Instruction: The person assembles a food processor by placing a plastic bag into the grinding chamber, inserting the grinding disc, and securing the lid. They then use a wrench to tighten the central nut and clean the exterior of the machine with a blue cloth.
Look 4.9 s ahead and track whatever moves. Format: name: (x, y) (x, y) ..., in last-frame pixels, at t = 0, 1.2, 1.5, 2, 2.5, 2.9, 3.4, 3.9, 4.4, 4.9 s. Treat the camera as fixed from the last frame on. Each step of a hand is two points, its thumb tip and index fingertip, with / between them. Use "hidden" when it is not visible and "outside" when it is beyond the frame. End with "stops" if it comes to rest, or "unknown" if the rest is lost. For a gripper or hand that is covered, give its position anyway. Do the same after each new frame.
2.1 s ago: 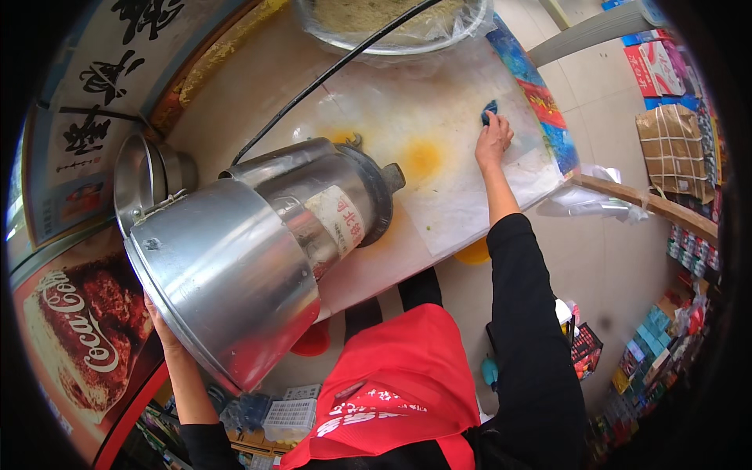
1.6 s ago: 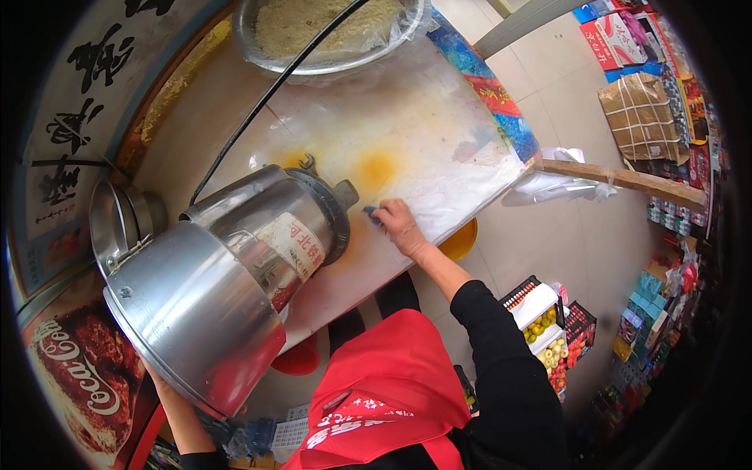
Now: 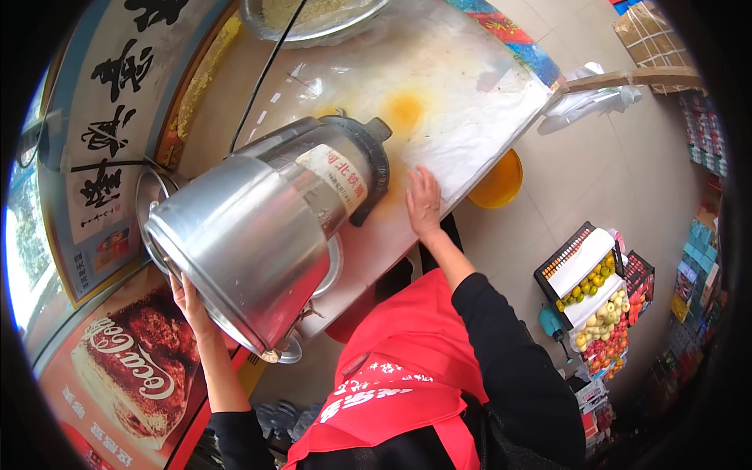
stainless steel grinding machine: (270, 229) (300, 178) (265, 213) (239, 245) (262, 193) (252, 182) (197, 235) (199, 260) (217, 255) (245, 240)
small blue cloth: hidden hidden hidden (372, 201) (376, 197) (344, 236) (268, 245) stops
small blue cloth: hidden hidden (298, 150) (298, 150) (298, 150) (298, 150) (298, 150) (316, 134) (276, 183) (291, 176)
small blue cloth: hidden hidden (287, 243) (287, 243) (287, 243) (287, 243) (287, 243) (287, 243) (287, 243) (301, 228)
left hand: (188, 278)/(183, 260) (217, 204)/(190, 181) (243, 244)/(216, 224) (391, 239)/(390, 231) (377, 207)/(371, 210) (331, 252)/(328, 251) (303, 155)/(301, 147) (310, 157)/(307, 151) (283, 197)/(279, 202) (328, 235)/(306, 226)
right hand: (409, 192)/(412, 171) (365, 55)/(354, 45) (315, 72)/(314, 31) (291, 57)/(319, 30) outside outside (287, 41)/(314, 20) (291, 56)/(303, 33) (315, 39)/(326, 18) (335, 16)/(339, 6)

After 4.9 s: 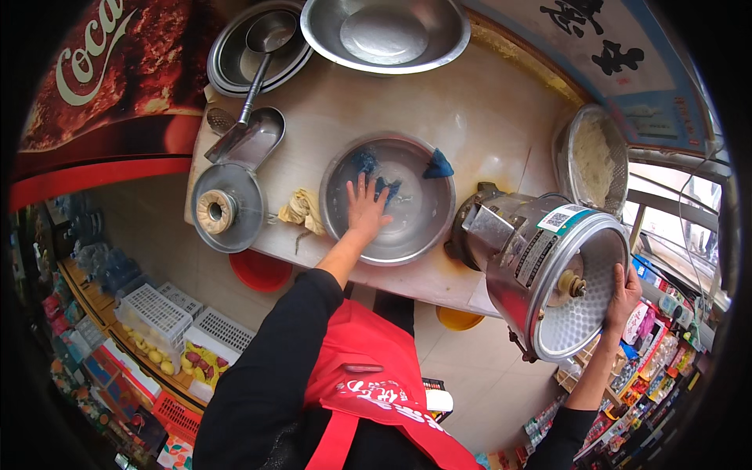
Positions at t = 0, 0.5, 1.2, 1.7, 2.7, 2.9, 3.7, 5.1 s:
small blue cloth: (364, 161) (364, 161) (364, 161) (364, 161) (364, 161) (364, 161) (375, 167) (367, 201)
small blue cloth: (438, 166) (438, 166) (376, 199) (377, 192) (365, 196) (367, 203) hidden (366, 201)
small blue cloth: (387, 189) (400, 203) (366, 210) (356, 228) (381, 219) (384, 218) (407, 221) (366, 201)
left hand: (388, 219)/(387, 191) (394, 212)/(395, 191) (358, 227)/(355, 212) (368, 207)/(382, 210) (356, 199)/(346, 190) (361, 192)/(355, 190) (353, 192)/(355, 184) (351, 197)/(350, 194)
right hand: (618, 266)/(617, 256) (607, 306)/(601, 291) (392, 200)/(394, 191) (351, 235)/(356, 231) (394, 212)/(397, 207) (391, 204)/(396, 200) (396, 226)/(404, 237) (375, 212)/(383, 196)

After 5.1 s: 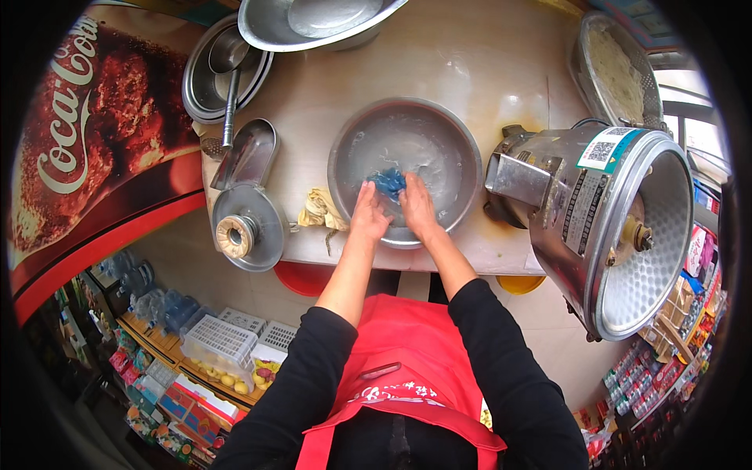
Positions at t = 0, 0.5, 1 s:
left hand: (369, 181)/(370, 179) (389, 175)/(399, 168) (342, 185)/(349, 181)
right hand: (398, 191)/(403, 172) (404, 167)/(402, 154) (404, 177)/(419, 162)

